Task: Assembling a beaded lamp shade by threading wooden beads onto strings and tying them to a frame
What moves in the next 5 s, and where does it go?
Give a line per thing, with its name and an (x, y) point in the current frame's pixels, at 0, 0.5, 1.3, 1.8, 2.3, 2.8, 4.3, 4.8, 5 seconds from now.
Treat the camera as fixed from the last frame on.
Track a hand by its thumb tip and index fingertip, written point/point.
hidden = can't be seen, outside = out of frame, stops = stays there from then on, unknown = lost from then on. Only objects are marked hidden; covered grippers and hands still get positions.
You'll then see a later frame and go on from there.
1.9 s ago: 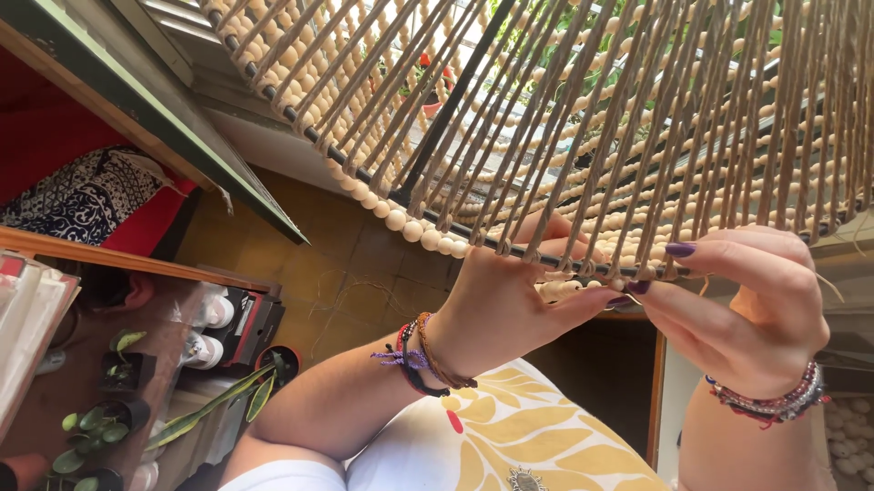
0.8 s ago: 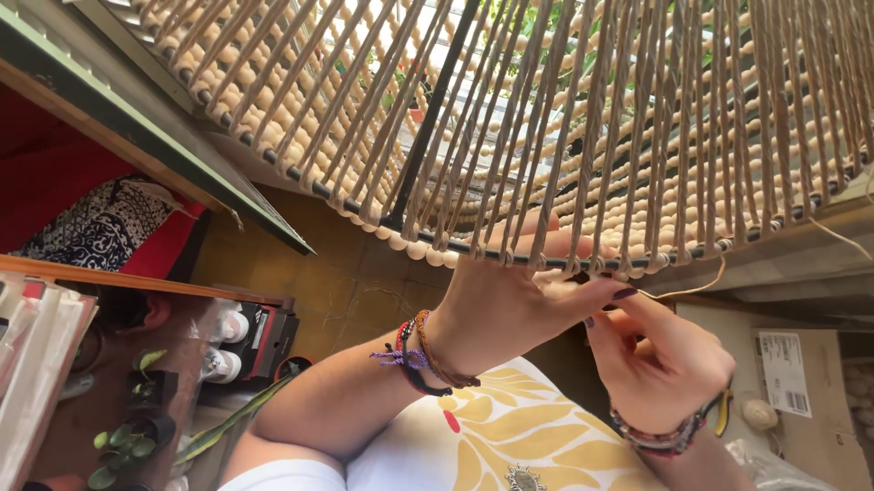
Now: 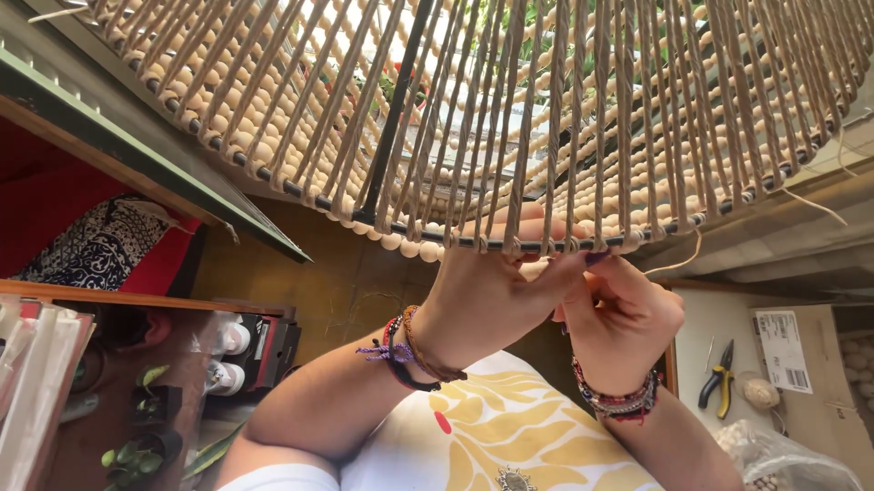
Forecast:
corded lamp shade with wooden beads: (492, 109) (481, 102) (495, 94) (495, 94) (475, 95) (461, 87) (458, 87) (431, 73) (431, 73)
string of wooden beads: (546, 256) (512, 337) (493, 292) (500, 275) (412, 300) (377, 295) (369, 266) (380, 223) (389, 231)
left hand: (573, 250)/(566, 238) (556, 229)/(580, 218) (425, 282)/(458, 321) (451, 329)/(473, 325) (351, 307)/(366, 307) (302, 270)/(305, 267) (312, 289)/(325, 283) (355, 252)/(368, 246) (345, 266)/(374, 260)
right hand: (571, 266)/(568, 272) (536, 299)/(537, 300) (530, 317)/(529, 317) (480, 314)/(480, 319) (410, 246)/(405, 237) (400, 203)/(394, 202) (648, 223)/(629, 220) (535, 298)/(552, 293) (410, 308)/(433, 257)

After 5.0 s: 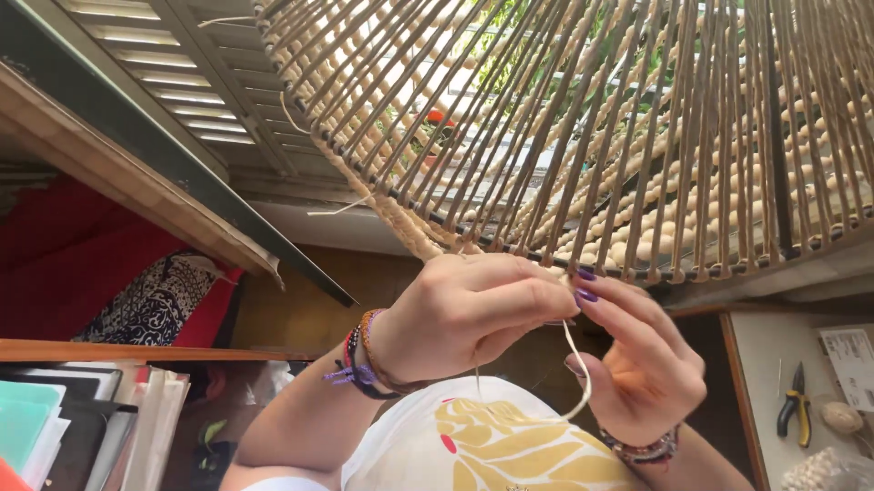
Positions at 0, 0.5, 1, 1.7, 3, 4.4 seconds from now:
corded lamp shade with wooden beads: (580, 134) (580, 134) (551, 133) (572, 138) (585, 129) (531, 145)
string of wooden beads: (563, 280) (532, 320) (537, 294) hidden hidden (498, 286)
left hand: (550, 317)/(568, 309) (522, 295)/(553, 286) (472, 283)/(544, 263) (521, 251)/(523, 236) (542, 238)/(551, 246) (469, 274)/(491, 264)
right hand: (576, 352)/(592, 301) (555, 316)/(549, 298) (519, 299)/(553, 265) (621, 242)/(645, 229) (566, 238)/(584, 227) (510, 264)/(497, 262)

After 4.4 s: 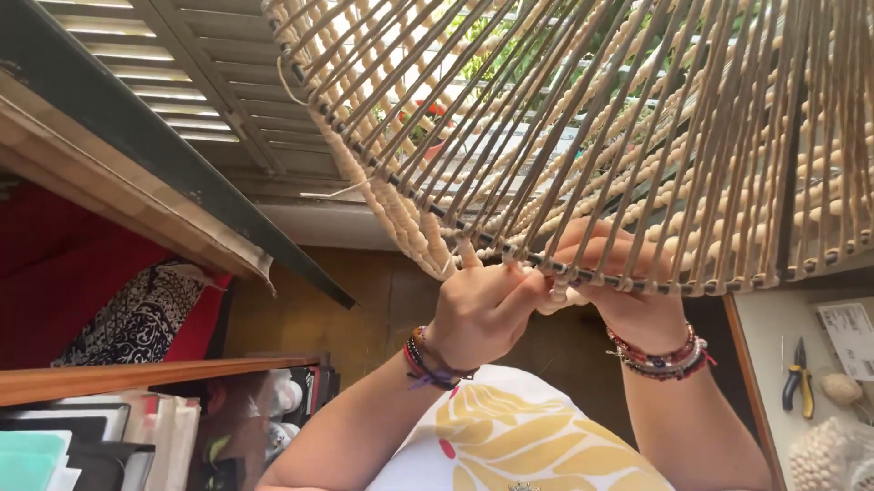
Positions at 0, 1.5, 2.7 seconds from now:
corded lamp shade with wooden beads: (580, 143) (571, 118) (571, 118)
string of wooden beads: (557, 296) (608, 293) (601, 257)
left hand: (528, 285)/(549, 273) (610, 397)/(632, 367) (557, 250)/(579, 264)
right hand: (566, 271)/(551, 270) (631, 225)/(635, 221) (631, 203)/(638, 201)

